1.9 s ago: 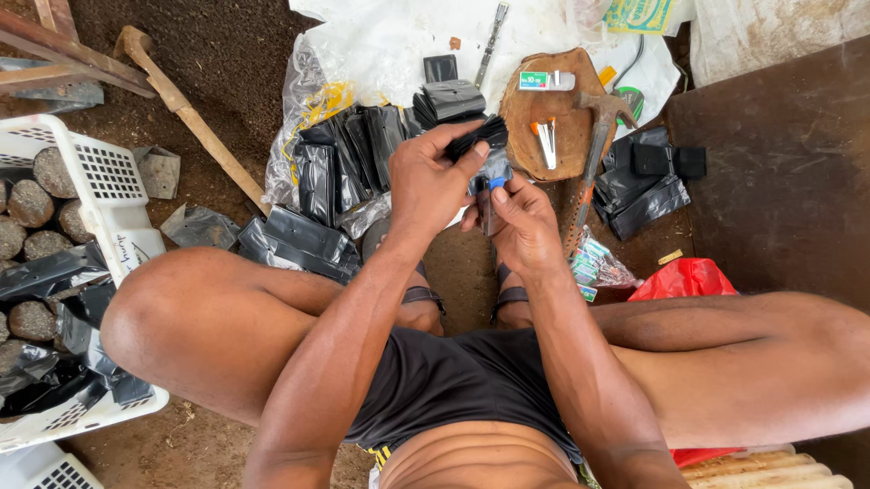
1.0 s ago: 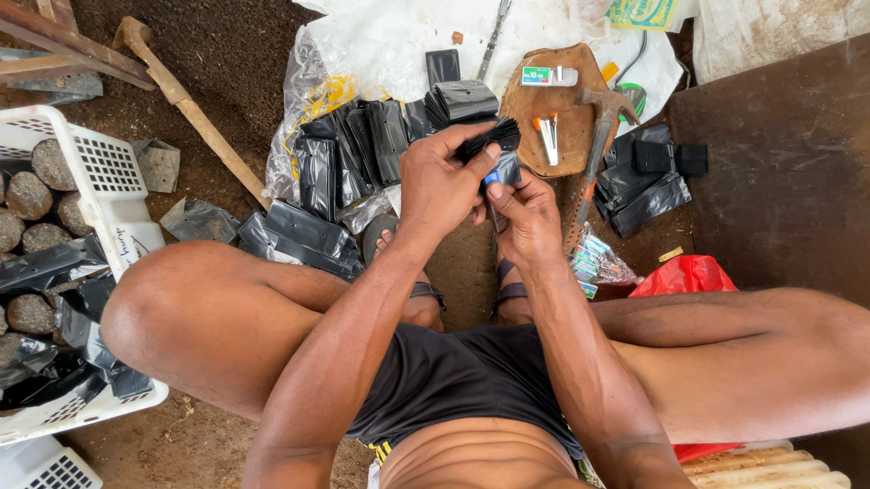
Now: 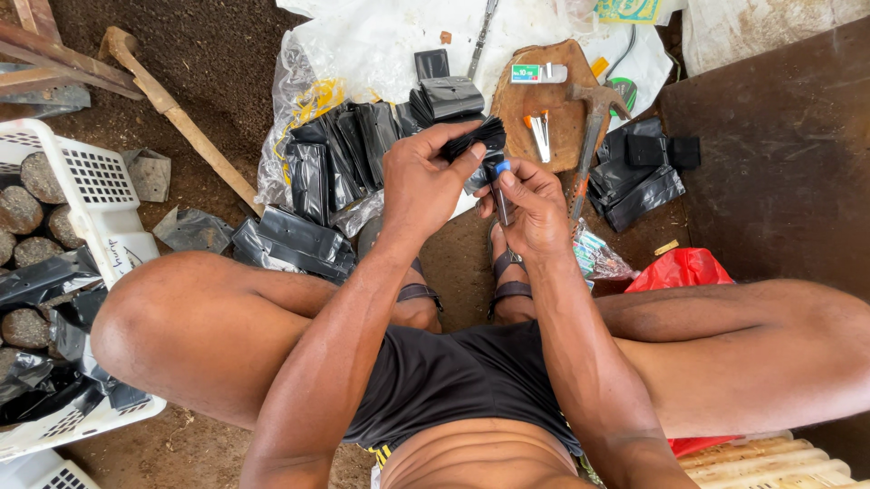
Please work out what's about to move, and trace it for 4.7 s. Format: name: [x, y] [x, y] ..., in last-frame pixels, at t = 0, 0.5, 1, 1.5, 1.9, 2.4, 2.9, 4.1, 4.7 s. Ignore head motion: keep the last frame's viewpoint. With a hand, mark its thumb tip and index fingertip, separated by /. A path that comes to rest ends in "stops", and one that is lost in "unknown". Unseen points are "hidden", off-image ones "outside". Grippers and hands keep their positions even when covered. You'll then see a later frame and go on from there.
bundle of folded black plastic bags: [469, 136] [469, 139] [478, 145] [475, 145] [478, 148] [469, 136] [448, 123] [470, 140] [464, 135]
small blue and metal stapler: [500, 187] [531, 181] [551, 178] [534, 179] [545, 178] [542, 181] [485, 197] [484, 195] [499, 187]
left hand: [481, 149]/[477, 123] [481, 151]/[476, 126] [481, 155]/[479, 145] [482, 156]/[477, 143] [487, 161]/[484, 138] [477, 151]/[473, 125] [462, 131]/[456, 105] [482, 151]/[477, 126] [472, 150]/[466, 126]
right hand: [507, 174]/[493, 172] [495, 176]/[506, 182] [507, 177]/[514, 161] [505, 171]/[515, 179] [508, 164]/[513, 178] [495, 184]/[511, 180] [502, 183]/[480, 177] [486, 183]/[478, 182] [510, 174]/[493, 171]

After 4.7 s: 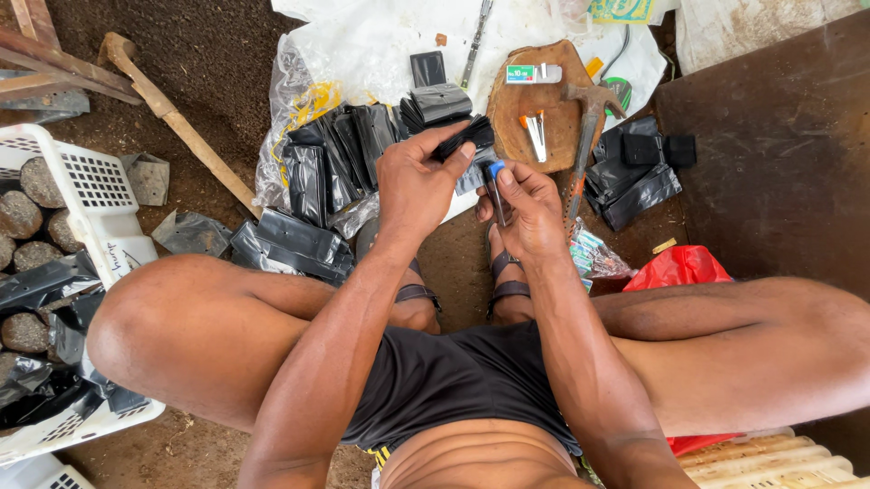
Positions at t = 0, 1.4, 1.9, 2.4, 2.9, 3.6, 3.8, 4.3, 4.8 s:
bundle of folded black plastic bags: [461, 136] [470, 155] [471, 150] [466, 141] [440, 124] [446, 132] [442, 127] [457, 140] [459, 141]
small blue and metal stapler: [496, 187] [534, 179] [540, 180] [538, 182] [483, 200] [477, 197] stops
left hand: [469, 151]/[463, 128] [471, 151]/[470, 147] [478, 154]/[474, 141] [475, 152]/[471, 131] [453, 131]/[446, 107] [458, 137]/[451, 114] [455, 133]/[446, 112] [467, 144]/[460, 124] [471, 144]/[463, 124]
right hand: [507, 174]/[490, 172] [493, 181]/[502, 186] [501, 174]/[504, 180] [490, 190]/[506, 186] [496, 187]/[475, 176] [483, 184]/[472, 183] [484, 184]/[474, 184] [483, 185]/[472, 185] [478, 189]/[471, 188]

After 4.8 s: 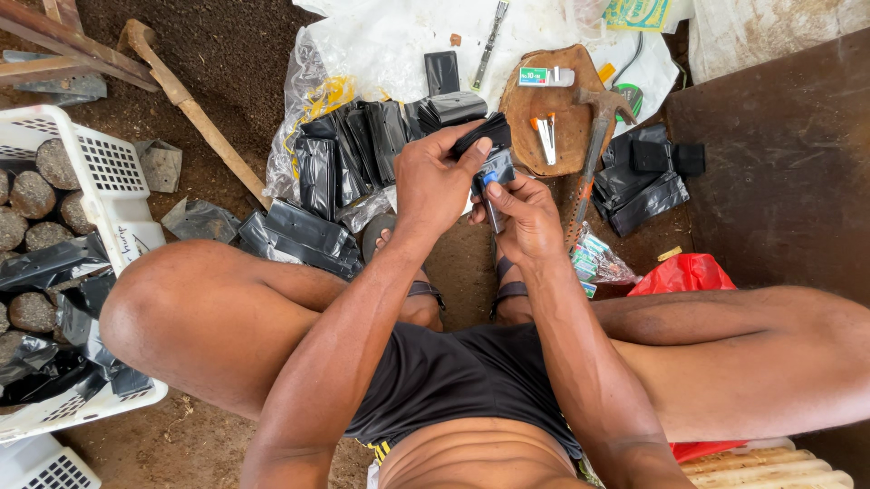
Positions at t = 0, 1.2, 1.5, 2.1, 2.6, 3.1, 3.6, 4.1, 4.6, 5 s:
bundle of folded black plastic bags: [476, 137] [475, 136] [490, 148] [486, 151] [483, 153] [490, 153] [491, 140] [475, 112] [480, 123] [489, 130]
small blue and metal stapler: [489, 197] [525, 186] [556, 179] [554, 180] [553, 181] [552, 181] [555, 183] [518, 190] [498, 194] [500, 190]
left hand: [487, 141]/[480, 121] [486, 145]/[480, 124] [493, 176]/[497, 136] [490, 149]/[488, 142] [492, 163]/[486, 144] [500, 161]/[498, 137] [499, 156]/[496, 130] [483, 130]/[475, 99] [494, 133]/[487, 102] [501, 143]/[497, 114]
right hand: [491, 187]/[484, 185] [523, 181]/[518, 180] [522, 173]/[525, 169] [507, 178]/[520, 183] [514, 168]/[518, 184] [510, 175]/[522, 187] [507, 183]/[521, 185] [529, 188]/[503, 176] [506, 183]/[488, 180] [506, 179]/[488, 175]

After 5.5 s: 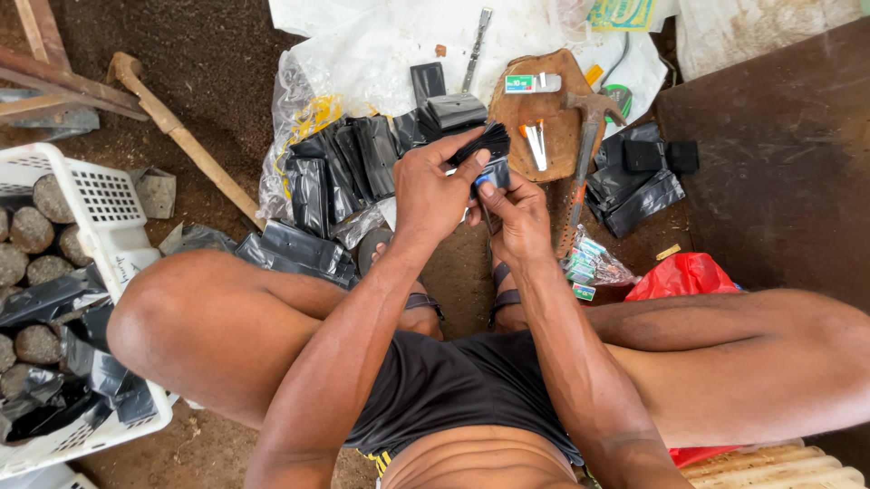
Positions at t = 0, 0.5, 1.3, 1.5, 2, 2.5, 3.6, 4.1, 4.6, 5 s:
bundle of folded black plastic bags: [476, 144] [469, 139] [476, 150] [480, 154] [479, 154] [476, 156] [477, 158] [455, 133] [448, 131] [460, 143]
small blue and metal stapler: [485, 198] [500, 192] [534, 185] [534, 188] [547, 180] [532, 188] [543, 187] [524, 189] [480, 203] [476, 202]
left hand: [486, 154]/[482, 127] [481, 153]/[474, 123] [485, 165]/[478, 139] [482, 190]/[484, 150] [482, 157]/[479, 151] [482, 164]/[475, 152] [487, 170]/[484, 143] [466, 150]/[458, 119] [462, 147]/[452, 116] [469, 162]/[463, 133]
right hand: [482, 186]/[477, 183] [507, 178]/[494, 178] [495, 187]/[497, 180] [498, 190]/[496, 172] [501, 181]/[517, 180] [508, 174]/[531, 195] [510, 177]/[516, 177] [489, 195]/[498, 175] [493, 182]/[473, 190] [491, 184]/[469, 187]

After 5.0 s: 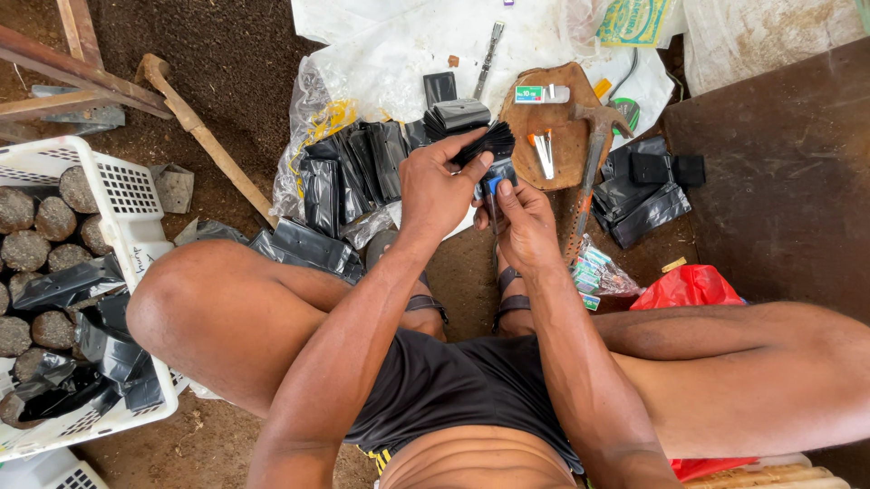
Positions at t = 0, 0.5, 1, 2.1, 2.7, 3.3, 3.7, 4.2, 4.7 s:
bundle of folded black plastic bags: [478, 143] [480, 145] [480, 143] [494, 155] [489, 161] [488, 159] [491, 157] [481, 137] [468, 132]
small blue and metal stapler: [491, 202] [489, 202] [508, 197] [559, 185] [552, 182] [556, 183] [553, 188] [546, 193] [493, 206]
left hand: [486, 161]/[482, 133] [489, 161]/[483, 131] [489, 158]/[484, 130] [504, 195]/[501, 153] [491, 159]/[488, 162] [497, 166]/[491, 161] [497, 170]/[492, 150] [490, 153]/[483, 124] [477, 149]/[469, 122]
right hand: [506, 184]/[485, 187] [497, 185]/[483, 188] [523, 177]/[504, 185] [524, 179]/[524, 173] [515, 178]/[523, 185] [527, 168]/[527, 188] [508, 187]/[520, 187] [508, 194]/[517, 183] [505, 193]/[491, 190]

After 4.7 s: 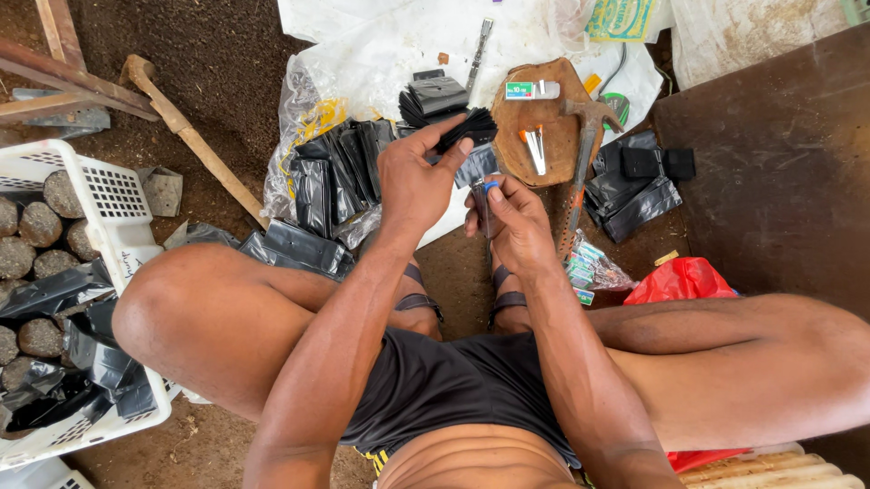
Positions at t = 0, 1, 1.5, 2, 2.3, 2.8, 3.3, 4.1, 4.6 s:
bundle of folded black plastic bags: [458, 129] [476, 144] [472, 141] [472, 143] [485, 156] [483, 154] [478, 155] [484, 158] [466, 139]
small blue and metal stapler: [485, 204] [488, 200] [499, 194] [519, 196] [550, 186] [552, 184] [540, 192] [546, 189] [537, 191]
left hand: [468, 147]/[459, 119] [486, 160]/[481, 132] [483, 157]/[477, 129] [483, 160]/[477, 130] [488, 177]/[486, 140] [483, 155]/[480, 161] [486, 161]/[480, 165] [489, 170]/[483, 157] [475, 150]/[467, 127]
right hand: [497, 190]/[483, 188] [485, 191]/[482, 189] [509, 181]/[497, 182] [521, 184]/[513, 179] [515, 180]/[520, 181] [499, 185]/[520, 178] [510, 180]/[520, 185] [510, 191]/[525, 188] [495, 193]/[510, 190]

